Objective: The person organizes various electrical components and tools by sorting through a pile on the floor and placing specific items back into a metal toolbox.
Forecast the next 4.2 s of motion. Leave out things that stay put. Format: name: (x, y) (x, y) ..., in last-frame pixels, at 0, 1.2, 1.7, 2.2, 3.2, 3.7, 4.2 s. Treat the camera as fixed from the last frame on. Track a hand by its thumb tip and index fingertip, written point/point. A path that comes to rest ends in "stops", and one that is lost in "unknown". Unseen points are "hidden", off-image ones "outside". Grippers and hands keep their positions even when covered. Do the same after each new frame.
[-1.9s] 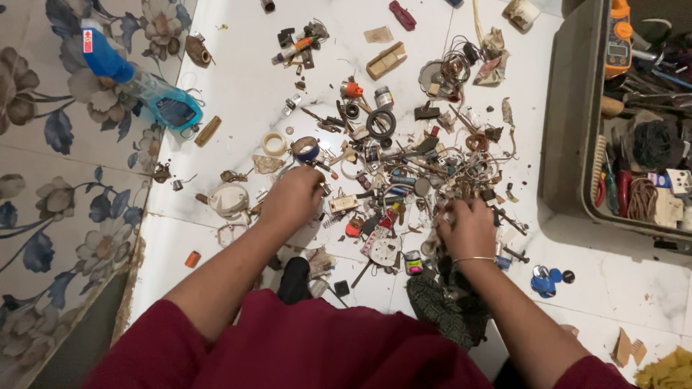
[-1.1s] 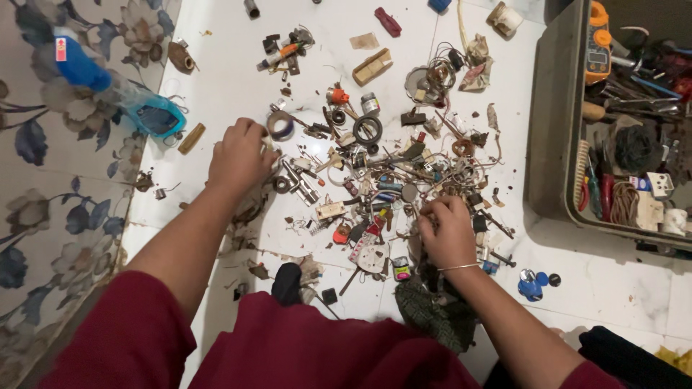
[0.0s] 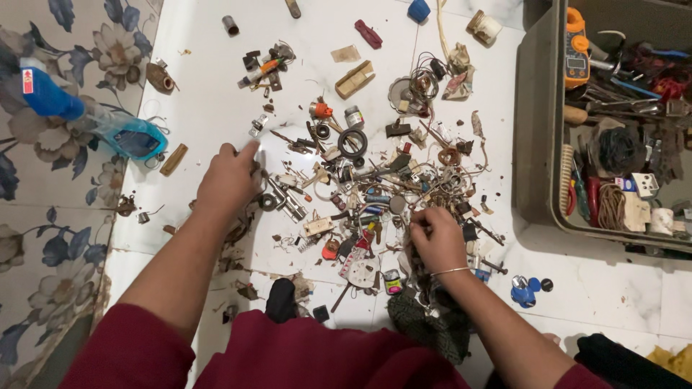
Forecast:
blue tape roll: hidden (337, 245) (339, 248) (344, 233) (519, 162) (589, 133) (567, 136)
yellow tape roll: hidden (350, 237) (352, 245) (360, 232) (580, 135) (597, 136) (569, 138)
left hand: (257, 175)/(254, 146) (346, 232)/(351, 226) (347, 238)/(354, 239) (354, 222)/(355, 222) (571, 118)/(544, 123) (586, 150)/(594, 134) (585, 149)/(588, 138)
right hand: (413, 225)/(416, 222) (359, 258)/(357, 220) (353, 265)/(348, 227) (355, 251)/(357, 216) (565, 158)/(578, 121) (581, 149)/(600, 124) (566, 154)/(572, 133)

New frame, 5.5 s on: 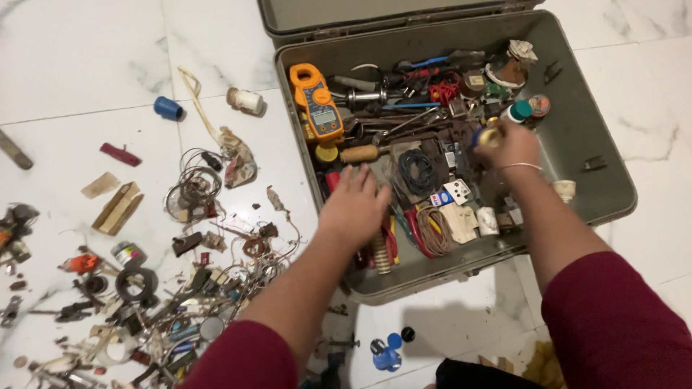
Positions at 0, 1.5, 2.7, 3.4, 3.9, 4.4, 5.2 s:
blue tape roll: (479, 139) hidden hidden (513, 101) (511, 99) (512, 100) (523, 117)
yellow tape roll: (491, 138) (532, 103) (524, 85) (526, 87) (524, 83) (519, 87) (534, 113)
left hand: (376, 203)/(382, 181) (373, 193)/(368, 169) (372, 190)/(365, 173) stops
right hand: (477, 152)/(494, 128) (536, 114)/(546, 96) (535, 109)/(540, 81) (542, 95)/(539, 80) (539, 95)/(536, 76) (539, 104)/(529, 82) (533, 132)/(539, 102)

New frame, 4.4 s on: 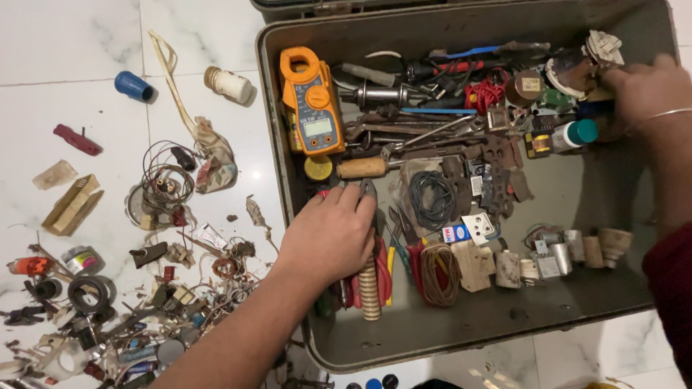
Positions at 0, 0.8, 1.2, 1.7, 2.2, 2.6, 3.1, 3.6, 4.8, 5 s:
blue tape roll: (586, 109) (596, 135) (599, 130) (604, 122) (604, 122) (623, 113) (541, 185) stops
yellow tape roll: (601, 93) (614, 133) (616, 141) (619, 151) (590, 159) stops
small round orange tin: (610, 129) (610, 129) (610, 129) (610, 129) (610, 129) (610, 129) (610, 129) (565, 214) (606, 89) (600, 94)
right hand: (624, 122)/(617, 89) (606, 159)/(625, 120) (613, 141)/(614, 122) (594, 161)/(639, 144) (609, 141)/(607, 131) (633, 131)/(640, 125) (570, 192)/(597, 189) (558, 227)/(579, 207) (621, 103)/(626, 87) (608, 106)/(614, 104)

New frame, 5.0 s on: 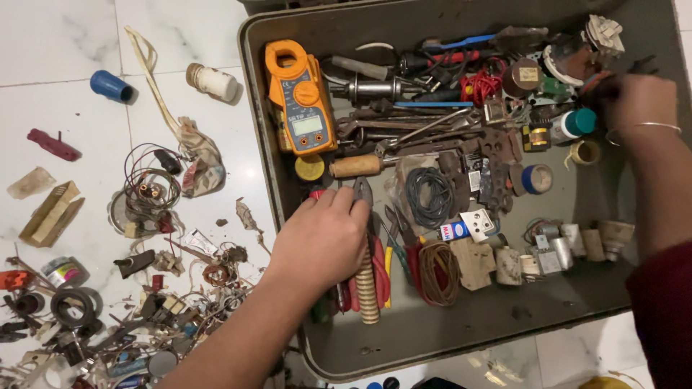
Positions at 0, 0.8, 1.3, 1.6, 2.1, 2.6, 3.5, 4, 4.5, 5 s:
blue tape roll: (536, 179) (536, 179) (536, 173) (579, 156) (609, 108) (609, 108) (612, 126) (613, 123) (627, 128) (407, 304)
yellow tape roll: (585, 152) (611, 123) (600, 127) (600, 127) (600, 127) (606, 123) hidden hidden (611, 131) (397, 306)
right hand: (605, 98)/(612, 96) (600, 140)/(622, 122) (522, 192)/(546, 174) (575, 173)/(591, 173) (603, 154)/(620, 158) (613, 133)/(630, 131) (594, 157)/(618, 136) (608, 143)/(626, 134) (623, 154)/(639, 132) (412, 321)/(414, 300)

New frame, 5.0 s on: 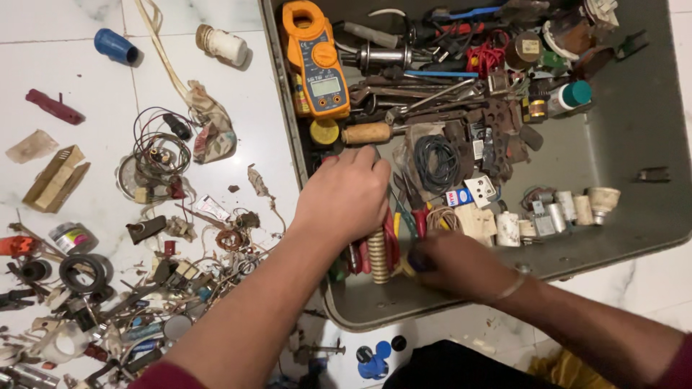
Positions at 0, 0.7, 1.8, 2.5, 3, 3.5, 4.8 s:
blue tape roll: (419, 259) (411, 263) (484, 233) (485, 247) stops
yellow tape roll: (408, 264) (403, 259) (473, 237) hidden hidden hidden hidden
white bottle with teal cap: (570, 97) (570, 97) (570, 97) (570, 97) (570, 97) (575, 97) (582, 106)
left hand: (376, 194)/(372, 182) (372, 195)/(369, 183) (373, 196)/(367, 183) (377, 200)/(370, 183) (379, 198)/(373, 180) (379, 198)/(373, 180) (60, 360)/(67, 335)
right hand: (419, 280)/(420, 261) (415, 257)/(410, 245) (488, 228)/(485, 220) (572, 139)/(574, 145) (571, 126)/(565, 123) (554, 111)/(592, 86) (218, 257)/(225, 246)

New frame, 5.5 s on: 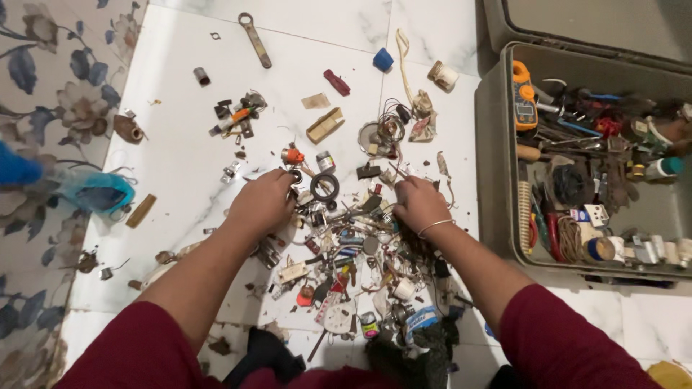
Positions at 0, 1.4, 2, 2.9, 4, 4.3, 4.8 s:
white jar with brown lid: (442, 76) (468, 119) (638, 170) (542, 159) (519, 157) (518, 156) (538, 152)
left hand: (289, 199)/(292, 181) (284, 198)/(280, 181) (440, 165)/(456, 151) (523, 197)/(518, 173) (516, 202)/(510, 188) (519, 205)/(511, 187) (508, 174)/(519, 153)
right hand: (398, 206)/(401, 189) (460, 127)/(474, 103) (631, 174)/(655, 163) (536, 168)/(548, 150) (518, 163)/(518, 145) (516, 164)/(522, 148) (551, 144)/(562, 136)

